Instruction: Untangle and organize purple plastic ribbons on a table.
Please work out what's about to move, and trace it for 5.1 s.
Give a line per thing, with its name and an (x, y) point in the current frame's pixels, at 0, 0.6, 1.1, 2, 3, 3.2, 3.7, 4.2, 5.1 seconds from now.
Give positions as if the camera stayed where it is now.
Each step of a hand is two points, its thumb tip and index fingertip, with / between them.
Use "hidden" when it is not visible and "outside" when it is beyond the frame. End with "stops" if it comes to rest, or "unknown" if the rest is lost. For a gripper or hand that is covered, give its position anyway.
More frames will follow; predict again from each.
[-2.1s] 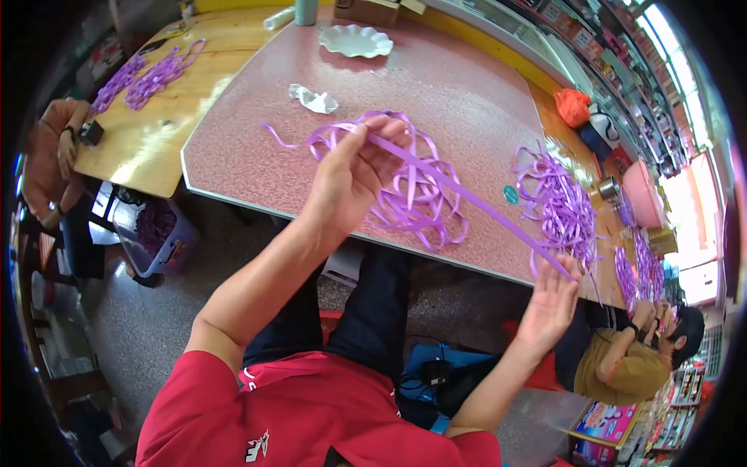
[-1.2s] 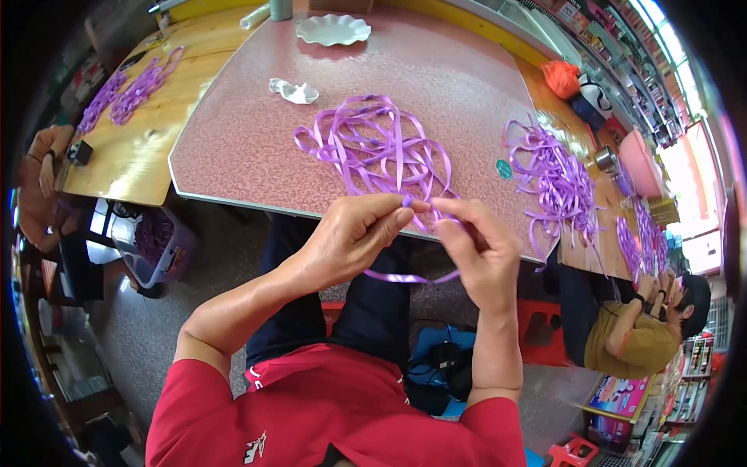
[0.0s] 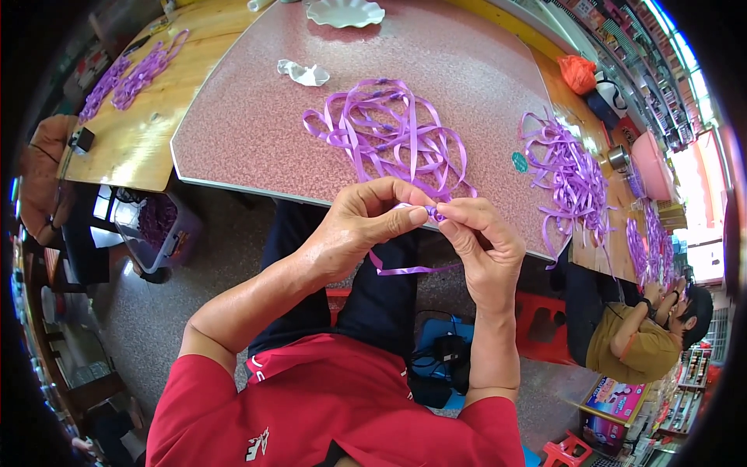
purple ribbon: (409, 270) (403, 263) (405, 265) (410, 260) (409, 246) (409, 245) (409, 250) (411, 258) (415, 242)
left hand: (422, 212)/(426, 205) (419, 217)/(419, 209) (418, 232)/(418, 224) (420, 224)/(425, 213) (407, 257)/(406, 231) (410, 251)/(403, 232) (408, 253)/(402, 233) (419, 231)/(409, 227) (408, 238)/(415, 233)
right hand: (441, 225)/(445, 208) (439, 226)/(444, 213) (437, 234)/(441, 221) (434, 226)/(443, 213) (414, 259)/(416, 244) (415, 254)/(419, 238) (414, 258)/(416, 245) (416, 236)/(424, 228) (424, 249)/(427, 234)

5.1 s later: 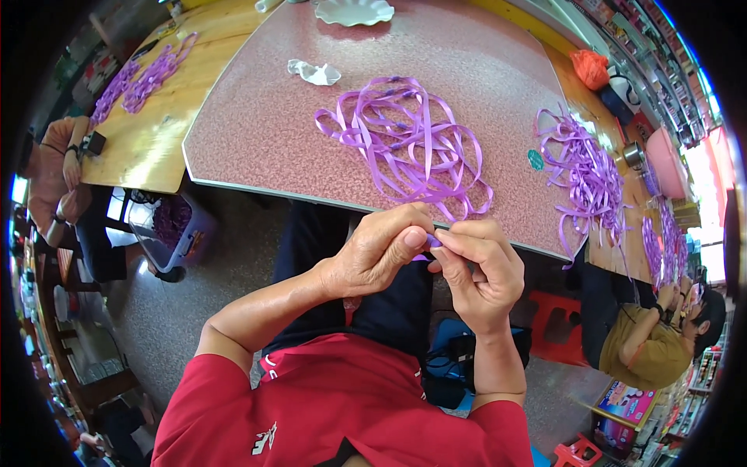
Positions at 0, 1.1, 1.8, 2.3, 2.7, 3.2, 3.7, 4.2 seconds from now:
purple ribbon: (430, 244) (416, 265) (420, 253) (443, 89) hidden hidden hidden hidden
purple ribbon: hidden hidden hidden hidden (554, 181) (553, 131) (540, 162) (541, 163)
left hand: (422, 241)/(430, 235) (418, 255)/(422, 253) (424, 231)/(429, 242) (402, 53)/(401, 34) (400, 165)/(413, 138) (425, 140)/(433, 131) (366, 28)/(336, 6) (379, 35)/(379, 26)
right hand: (438, 251)/(441, 236) (427, 263)/(430, 249) (427, 247)/(432, 232) (544, 176)/(541, 167) (559, 186)/(560, 180) (567, 102)/(560, 106) (493, 116)/(491, 120) (486, 119)/(485, 123)

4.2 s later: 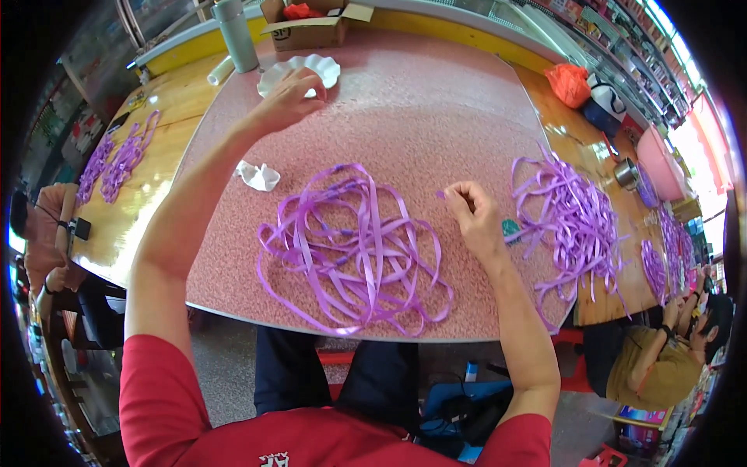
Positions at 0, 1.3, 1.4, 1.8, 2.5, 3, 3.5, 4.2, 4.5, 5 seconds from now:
purple ribbon: (516, 236) (489, 329) (485, 326) (471, 336) (449, 349) (440, 360) (446, 357) (451, 352) (447, 364) (444, 362)
left hand: (322, 109)/(322, 97) (345, 317)/(348, 309) (338, 318)/(342, 311) (303, 333)/(301, 327) (329, 353)/(332, 352) (327, 347)/(333, 340) (334, 336)/(344, 328) (351, 330)/(351, 321) (346, 335)/(339, 326) (348, 327)/(339, 328)
right hand: (448, 195)/(449, 197) (363, 321)/(363, 307) (359, 324)/(360, 310) (354, 337)/(354, 328) (352, 335)/(350, 335) (354, 342)/(352, 344) (354, 334)/(357, 334) (371, 331)/(365, 325) (376, 329)/(366, 329) (376, 327)/(362, 323)

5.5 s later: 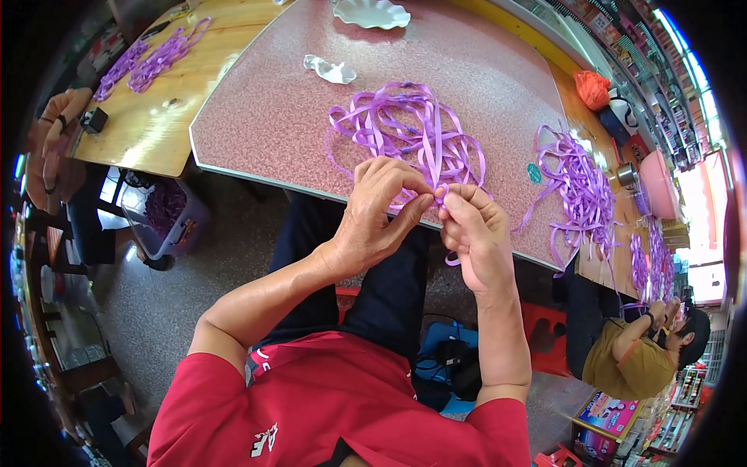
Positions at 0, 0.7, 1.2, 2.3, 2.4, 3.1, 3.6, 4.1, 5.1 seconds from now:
purple ribbon: (451, 222) (469, 224) (475, 231) (477, 239) (478, 240) (492, 249) (496, 253) (492, 254) (500, 252)
left hand: (425, 200)/(425, 189) (438, 215)/(428, 205) (440, 215)/(435, 212) (445, 224)/(438, 221) (446, 225)/(438, 223) (458, 241)/(455, 232) (457, 239)/(459, 232) (450, 236)/(457, 229) (422, 261)/(430, 257)
right hand: (454, 196)/(444, 193) (458, 217)/(456, 206) (451, 225)/(455, 217) (459, 231)/(461, 219) (458, 233)/(460, 222) (472, 246)/(477, 236) (476, 247)/(481, 237) (468, 247)/(467, 238) (452, 270)/(451, 269)

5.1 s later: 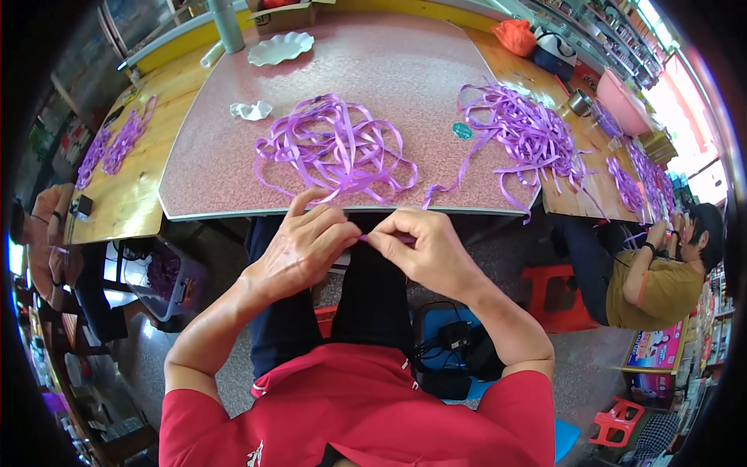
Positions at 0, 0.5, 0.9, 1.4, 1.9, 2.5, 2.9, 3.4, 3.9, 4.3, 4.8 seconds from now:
purple ribbon: (423, 208) (425, 203) (437, 179) (400, 162) (385, 181) (354, 193) (360, 191) (340, 188) (372, 192) (344, 185) (343, 196)
left hand: (350, 240)/(353, 233) (333, 259)/(343, 227) (375, 238)/(390, 219) (266, 200)/(273, 205) (298, 181)/(304, 192) (308, 189)/(318, 202) (319, 201)/(321, 188) (303, 190)/(311, 198) (330, 208)/(329, 200) (322, 195)/(325, 193) (326, 192)/(329, 192)
right hand: (375, 238)/(378, 239) (348, 247)/(350, 248) (525, 104)/(504, 94) (561, 116)/(553, 114) (429, 131)/(428, 107) (330, 195)/(325, 186) (338, 190)/(336, 185) (351, 189)/(351, 185) (346, 190)/(345, 199) (339, 187)/(338, 184) (344, 201)/(333, 194)

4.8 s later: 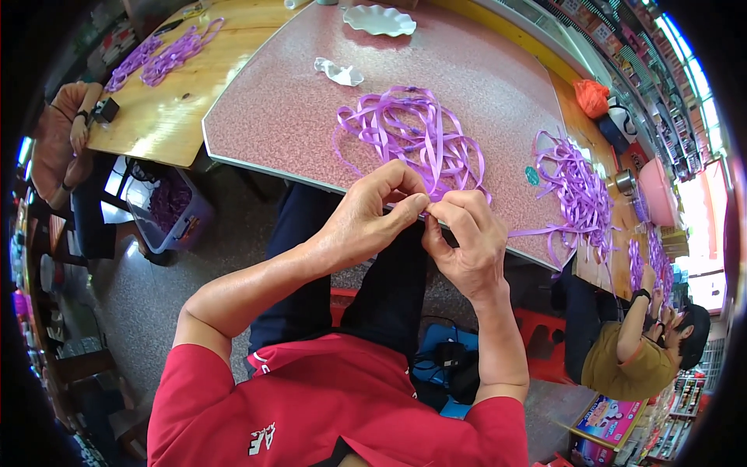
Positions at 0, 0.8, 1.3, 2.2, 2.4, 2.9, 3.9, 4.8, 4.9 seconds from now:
purple ribbon: (439, 210) (444, 199) (447, 204) (451, 209) (451, 207) (444, 197) (461, 209) (460, 212) (463, 216)
left hand: (424, 200)/(423, 199) (430, 195)/(431, 193) (439, 202)/(438, 203) (437, 212)/(439, 196) (436, 216)/(439, 199) (427, 199)/(433, 187) (435, 195)/(430, 189) (431, 199)/(427, 200) (429, 207)/(425, 197)
right hand: (434, 214)/(435, 206) (445, 202)/(449, 198) (454, 202)/(448, 202) (462, 204)/(456, 208) (461, 203)/(453, 206) (454, 191)/(444, 193) (446, 205)/(449, 192) (457, 212)/(456, 202) (456, 214)/(455, 207)

